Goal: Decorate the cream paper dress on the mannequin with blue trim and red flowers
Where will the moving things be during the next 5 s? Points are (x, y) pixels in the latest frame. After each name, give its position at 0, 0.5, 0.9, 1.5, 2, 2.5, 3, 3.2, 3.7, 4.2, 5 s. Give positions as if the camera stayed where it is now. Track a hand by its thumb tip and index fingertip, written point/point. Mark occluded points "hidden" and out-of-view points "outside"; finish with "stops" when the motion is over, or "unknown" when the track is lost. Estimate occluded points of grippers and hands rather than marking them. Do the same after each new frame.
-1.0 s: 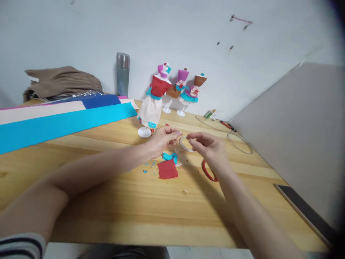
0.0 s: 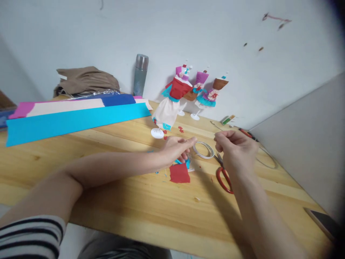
small piece of double-sided tape: (215, 138) (174, 124) (177, 124) (172, 131) (176, 134) (175, 134) (175, 137) (176, 138) (181, 132) (173, 127) (170, 124)
left hand: (197, 139)/(192, 151) (162, 132)/(162, 130) (166, 134)/(164, 133) (174, 133)/(172, 138) (177, 133)/(174, 141) (174, 135)/(172, 141) (173, 139)/(170, 145) (173, 141)/(173, 146) (163, 143)/(166, 142) (166, 134)/(165, 131) (168, 130)/(164, 131)
right hand: (213, 134)/(215, 138) (173, 122)/(175, 127) (176, 124)/(177, 127) (172, 129)/(172, 133) (182, 125)/(174, 131) (174, 133)/(178, 135) (176, 138)/(177, 141) (178, 140)/(179, 143) (181, 134)/(183, 138) (175, 128)/(175, 131) (171, 133)/(171, 127)

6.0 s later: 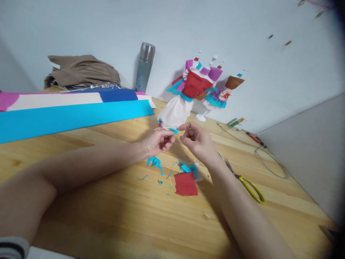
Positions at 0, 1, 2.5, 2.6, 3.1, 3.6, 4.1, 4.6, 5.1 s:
right hand: (181, 137)/(180, 131) (180, 139)/(177, 132) (177, 132)/(176, 128) (177, 131)/(175, 128) (178, 131)/(178, 126) (177, 133)/(180, 130) (180, 136)/(178, 132) stops

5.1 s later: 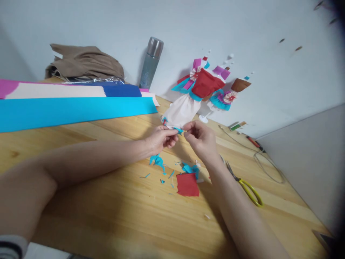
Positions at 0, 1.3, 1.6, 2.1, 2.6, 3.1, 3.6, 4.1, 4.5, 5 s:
right hand: (185, 134)/(184, 131) (182, 128)/(183, 132) (182, 128)/(183, 131) (182, 128)/(184, 131) (181, 127)/(186, 132) (181, 128)/(188, 133) (181, 127)/(188, 132) (180, 127)/(188, 132) (183, 128)/(189, 132) (178, 135)/(181, 136)

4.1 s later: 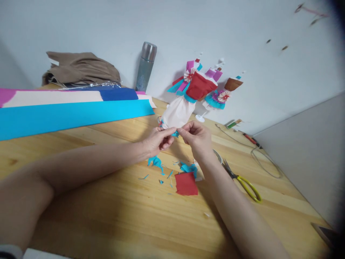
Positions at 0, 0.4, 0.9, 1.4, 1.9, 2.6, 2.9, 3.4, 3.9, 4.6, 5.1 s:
right hand: (176, 128)/(184, 133) (178, 128)/(185, 133) (175, 136)/(177, 136) (179, 131)/(181, 136) (178, 129)/(186, 130) (178, 132)/(183, 131) (180, 126)/(184, 132) (176, 130)/(182, 133) (175, 127)/(182, 135) (193, 122)/(199, 129) (189, 134)/(192, 136)

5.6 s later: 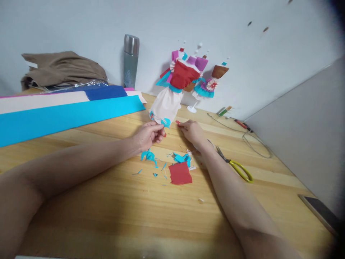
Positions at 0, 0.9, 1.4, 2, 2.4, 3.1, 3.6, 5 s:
small red paper flower: (179, 124) (179, 126) (181, 126) (164, 124) (163, 123) stops
right hand: (182, 128)/(177, 126) (181, 130)/(180, 130) (180, 128)/(181, 125) (166, 124)/(167, 125) (167, 124)/(167, 126) (164, 121)/(174, 124) (162, 122)/(172, 128) (181, 110)/(180, 121)

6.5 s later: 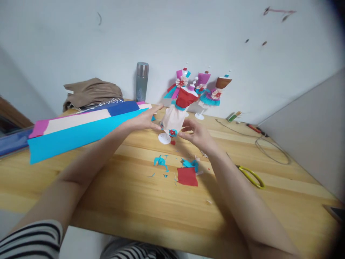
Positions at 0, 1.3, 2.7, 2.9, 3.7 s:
white tape roll: (205, 153) (205, 153) (211, 148) (213, 145) (205, 156)
left hand: (163, 131)/(167, 109) (191, 94)/(163, 131) unknown
right hand: (177, 133)/(177, 124) (204, 145)/(202, 144) (214, 157)/(216, 157) (215, 150)/(218, 152) (208, 161)/(211, 162)

